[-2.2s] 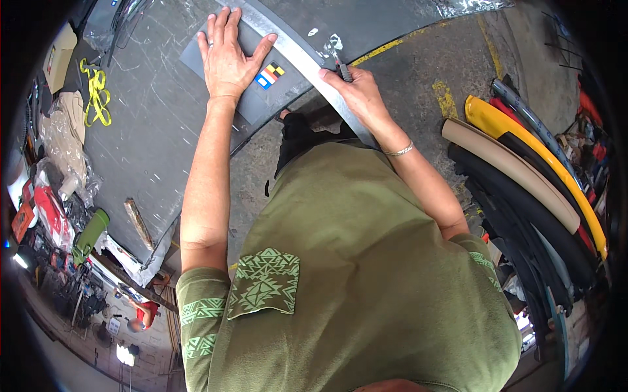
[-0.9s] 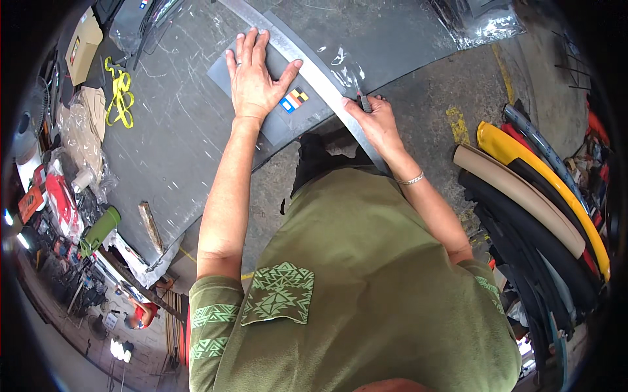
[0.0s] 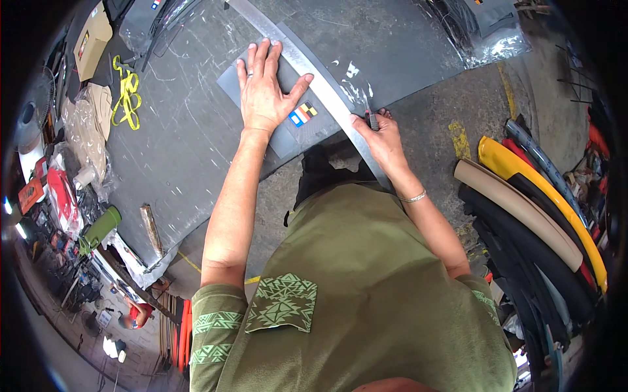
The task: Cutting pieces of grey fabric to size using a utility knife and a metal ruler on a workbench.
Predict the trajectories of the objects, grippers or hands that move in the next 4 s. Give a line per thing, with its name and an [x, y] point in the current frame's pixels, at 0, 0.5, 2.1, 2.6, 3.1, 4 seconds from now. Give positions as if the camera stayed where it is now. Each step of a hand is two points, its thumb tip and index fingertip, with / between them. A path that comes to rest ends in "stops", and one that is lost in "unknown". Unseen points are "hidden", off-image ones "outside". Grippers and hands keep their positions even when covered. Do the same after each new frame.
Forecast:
long metal ruler: [324, 90] [324, 90] [321, 88] [310, 77] [314, 85] [332, 98]
utility knife: [372, 118] [372, 118] [438, 178] [444, 180] [437, 152] [365, 108]
left hand: [314, 78]/[282, 44] [314, 78]/[282, 44] [312, 77]/[268, 27] [306, 73]/[268, 25] [308, 80]/[268, 32] [322, 89]/[278, 40]
right hand: [355, 119]/[359, 119] [355, 119]/[359, 119] [432, 177]/[432, 182] [439, 180]/[440, 184] [431, 152]/[427, 154] [349, 111]/[353, 115]

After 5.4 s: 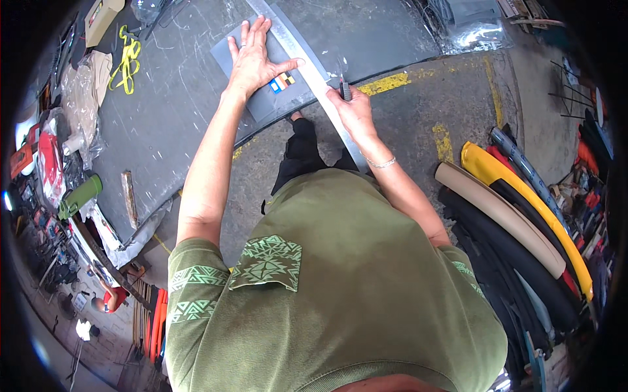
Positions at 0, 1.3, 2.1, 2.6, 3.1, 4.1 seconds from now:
long metal ruler: [311, 74] [316, 81] [317, 79] [319, 80] [319, 80] [324, 85]
utility knife: [344, 88] [368, 89] [317, 49] [298, 29] [299, 30] [311, 48]
right hand: [330, 91]/[332, 93] [351, 91]/[361, 95] [333, 67]/[334, 40] [310, 39]/[302, 19] [310, 39]/[302, 19] [324, 61]/[313, 38]

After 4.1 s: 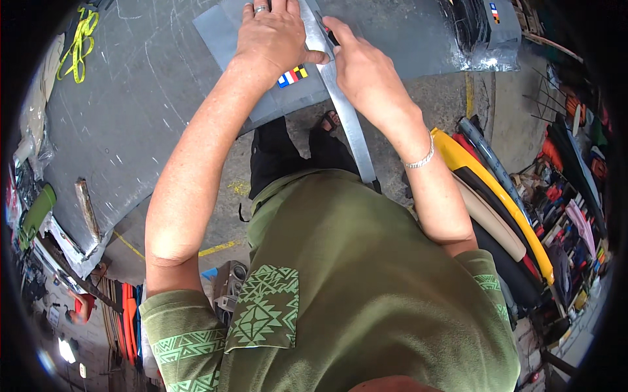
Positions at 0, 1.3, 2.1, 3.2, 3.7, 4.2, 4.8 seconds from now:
long metal ruler: [330, 78] [329, 78] [330, 82] [331, 84] [327, 84] [332, 83] [322, 66]
utility knife: [329, 34] [444, 63] [331, 42] [331, 45] [326, 51] [340, 32] [363, 5]
left hand: [323, 57]/outside [317, 53]/outside [316, 54]/outside [316, 57]/outside [306, 55]/outside stops
right hand: [343, 53]/[333, 23] [434, 63]/[441, 47] outside outside outside outside outside

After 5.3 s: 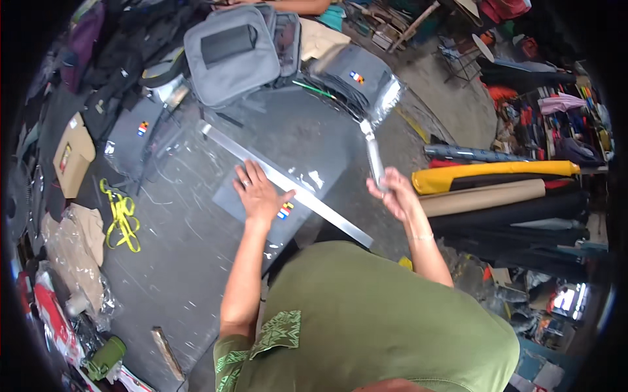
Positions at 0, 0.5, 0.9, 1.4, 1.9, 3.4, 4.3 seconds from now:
long metal ruler: [286, 183] [274, 175] [262, 151] [268, 157] [285, 147] [275, 216] [288, 214]
utility knife: [375, 162] [345, 203] [369, 170] [365, 189] [362, 196] [317, 227] [321, 213]
grey fabric piece with colourful logo: [265, 199] [266, 198] [260, 186] [266, 181] [272, 187] [296, 185] [296, 185]
left hand: [296, 194]/[254, 163] [282, 186]/[247, 163] [264, 214]/[242, 221] [287, 218]/[266, 199] [273, 211]/[251, 195] [250, 207]/[237, 191] [273, 208]/[242, 191]
right hand: [385, 180]/[384, 172] [340, 206]/[349, 205] [360, 171]/[364, 170] [357, 192]/[363, 195] [347, 196]/[353, 202] [312, 232]/[317, 229] [312, 220]/[315, 219]

